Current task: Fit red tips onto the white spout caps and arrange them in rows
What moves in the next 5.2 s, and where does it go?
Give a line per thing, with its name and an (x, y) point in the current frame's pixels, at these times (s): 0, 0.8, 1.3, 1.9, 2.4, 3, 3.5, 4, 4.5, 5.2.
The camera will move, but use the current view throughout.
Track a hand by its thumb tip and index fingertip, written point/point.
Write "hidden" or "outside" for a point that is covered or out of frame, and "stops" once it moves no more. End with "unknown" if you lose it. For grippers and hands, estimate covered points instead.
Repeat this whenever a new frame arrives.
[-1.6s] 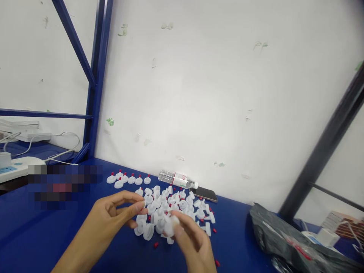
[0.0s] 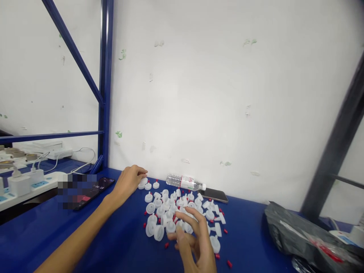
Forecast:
white spout cap: (148, 198) (148, 198) (153, 187) (208, 210) (210, 211) (200, 215) (199, 216) (162, 179) (150, 191) hidden
small red tip: hidden hidden hidden hidden hidden (191, 202) (198, 206) (162, 174) hidden hidden
left hand: (147, 175)/(146, 174) (146, 184)/(144, 180) (157, 182)/(153, 187) (167, 176)/(165, 178) (157, 189)/(155, 187) (193, 200)/(191, 203) (199, 208)/(199, 208) (166, 176)/(164, 176) (153, 186)/(150, 185) (157, 183)/(154, 180)
right hand: (182, 223)/(185, 210) (183, 223)/(182, 215) (184, 222)/(182, 217) (202, 213)/(204, 201) (204, 213)/(205, 199) (197, 218)/(196, 204) (195, 219)/(196, 206) (200, 215)/(198, 205) (202, 219)/(196, 215) (200, 218)/(194, 216)

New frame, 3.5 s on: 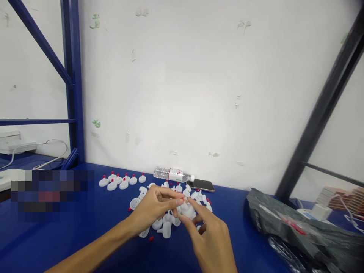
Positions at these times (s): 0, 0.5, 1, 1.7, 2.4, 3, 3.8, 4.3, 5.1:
white spout cap: (186, 210) (147, 172) (135, 186) hidden hidden (135, 185) stops
white spout cap: hidden hidden hidden hidden (162, 181) (187, 206) (201, 199) (204, 199) (188, 209)
small red tip: (185, 199) (147, 167) hidden hidden hidden (135, 179) stops
small red tip: (151, 238) (151, 238) (151, 238) (151, 238) (151, 238) (151, 238) (151, 238) (163, 227) (183, 208)
left hand: (186, 202)/(186, 201) (151, 169)/(149, 169) (138, 181)/(135, 180) (143, 177)/(139, 174) (162, 178)/(162, 184) (168, 211)/(165, 215) (174, 247)/(169, 247) (181, 264)/(181, 266) (186, 209)/(185, 209)
right hand: (182, 213)/(183, 199) (187, 209)/(186, 198) (189, 213)/(183, 209) (187, 212)/(181, 210) (186, 212)/(183, 200) (184, 210)/(186, 199) (200, 203)/(202, 190) (203, 201)/(205, 192) (183, 214)/(192, 211)

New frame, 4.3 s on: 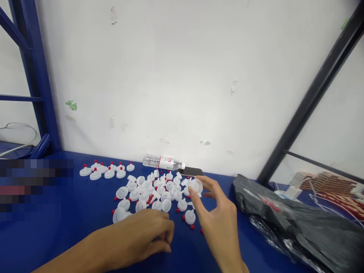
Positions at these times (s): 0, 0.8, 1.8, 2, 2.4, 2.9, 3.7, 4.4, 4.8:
white spout cap: (195, 187) (176, 198) (135, 168) (132, 172) stops
white spout cap: hidden hidden hidden hidden hidden hidden (165, 193) (174, 195) (175, 195)
small red tip: (149, 216) (171, 196) hidden hidden hidden hidden (130, 166) stops
left hand: (168, 248)/(169, 250) (175, 197)/(174, 197) (142, 164)/(139, 163) (139, 167)/(137, 164) (135, 168)/(132, 166) (135, 168)/(134, 165) (166, 190)/(166, 192) (110, 199)/(114, 194) (119, 199)/(114, 198)
right hand: (193, 188)/(195, 180) (172, 202)/(181, 198) (185, 191)/(185, 181) (185, 193)/(185, 181) (185, 193)/(185, 182) (184, 194)/(182, 184) (172, 202)/(175, 183) (176, 201)/(176, 189) (175, 200)/(176, 188)

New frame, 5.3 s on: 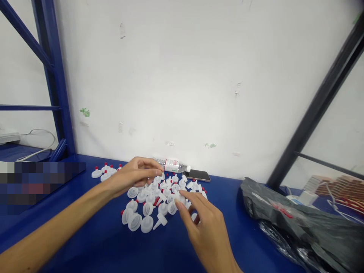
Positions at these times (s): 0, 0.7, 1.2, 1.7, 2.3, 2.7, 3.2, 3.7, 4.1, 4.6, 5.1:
white spout cap: (180, 199) (180, 200) (137, 167) (88, 183) stops
white spout cap: (133, 193) (133, 193) (133, 193) (133, 193) (133, 193) (133, 193) (131, 190) (160, 204) (171, 206) (174, 206) (171, 213)
small red tip: (162, 171) (179, 190) (140, 160) hidden hidden hidden hidden (86, 176) stops
small red tip: (123, 212) (123, 212) (123, 212) (123, 212) (123, 212) (123, 212) (123, 212) (123, 212) (123, 212) (121, 212) (133, 205)
left hand: (164, 174)/(163, 175) (181, 192)/(179, 193) (142, 166)/(141, 165) (101, 175)/(88, 178) (98, 177)/(88, 180) (119, 173)/(115, 173) (135, 191)/(129, 192) (160, 206)/(162, 201) (143, 191)/(137, 194) (122, 214)/(124, 214) (136, 207)/(134, 204)
right hand: (179, 203)/(177, 195) (179, 201)/(183, 184) (189, 199)/(188, 184) (188, 202)/(183, 190) (187, 203)/(180, 198) (186, 203)/(179, 198) (185, 204)/(178, 200) (163, 222)/(167, 190) (169, 215)/(169, 197) (172, 214)/(169, 197) (170, 218)/(166, 202)

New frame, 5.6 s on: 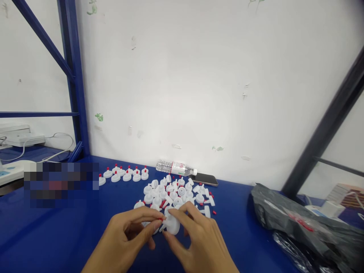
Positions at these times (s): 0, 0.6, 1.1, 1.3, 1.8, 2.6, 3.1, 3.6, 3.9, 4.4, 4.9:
white spout cap: (172, 224) (142, 212) (101, 203) (101, 202) (109, 189) stops
white spout cap: (134, 217) (134, 217) (134, 217) (134, 217) (134, 217) (133, 216) (163, 233) (171, 218) (170, 219) (168, 222) (163, 229)
small red tip: (164, 221) (144, 203) (101, 196) (101, 195) (109, 183) stops
small red tip: hidden hidden hidden hidden hidden hidden hidden hidden (140, 204) (146, 213) (155, 228)
left hand: (167, 223)/(165, 226) (145, 208)/(146, 204) (109, 195)/(106, 197) (108, 195)/(105, 194) (96, 204)/(102, 199) (137, 210)/(139, 208) (162, 230)/(155, 233) (136, 208)/(142, 210) (134, 209)/(143, 207) (138, 201)/(143, 199) (162, 220)/(167, 218)
right hand: (170, 230)/(165, 213) (161, 237)/(164, 207) (167, 227)/(162, 214) (167, 226)/(163, 214) (168, 226)/(163, 214) (169, 225)/(162, 218) (154, 251)/(157, 226) (166, 226)/(166, 213) (166, 226)/(166, 212) (167, 232)/(164, 208) (166, 242)/(163, 200)

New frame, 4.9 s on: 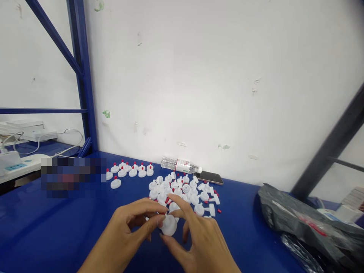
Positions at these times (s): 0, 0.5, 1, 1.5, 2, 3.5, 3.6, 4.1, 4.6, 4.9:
white spout cap: (168, 224) (150, 208) (123, 203) (124, 201) (135, 177) stops
white spout cap: (152, 220) (152, 220) (152, 220) (152, 220) (152, 220) (177, 217) stops
small red tip: (161, 223) (137, 206) (123, 195) (124, 194) (135, 171) stops
small red tip: hidden hidden hidden hidden hidden hidden hidden hidden (157, 202) (164, 214)
left hand: (167, 215)/(172, 214) (150, 204)/(152, 199) (129, 197)/(126, 200) (124, 208)/(118, 214) (116, 198)/(117, 198) (140, 198)/(145, 194) (137, 202)/(146, 197) (143, 206)/(150, 204) (157, 203)/(157, 205) (165, 216)/(169, 215)
right hand: (171, 237)/(168, 196) (167, 231)/(173, 192) (173, 223)/(166, 205) (174, 221)/(167, 202) (174, 222)/(166, 204) (170, 226)/(167, 209) (171, 226)/(167, 209) (171, 224)/(167, 209) (170, 224)/(174, 209) (167, 228)/(173, 210)

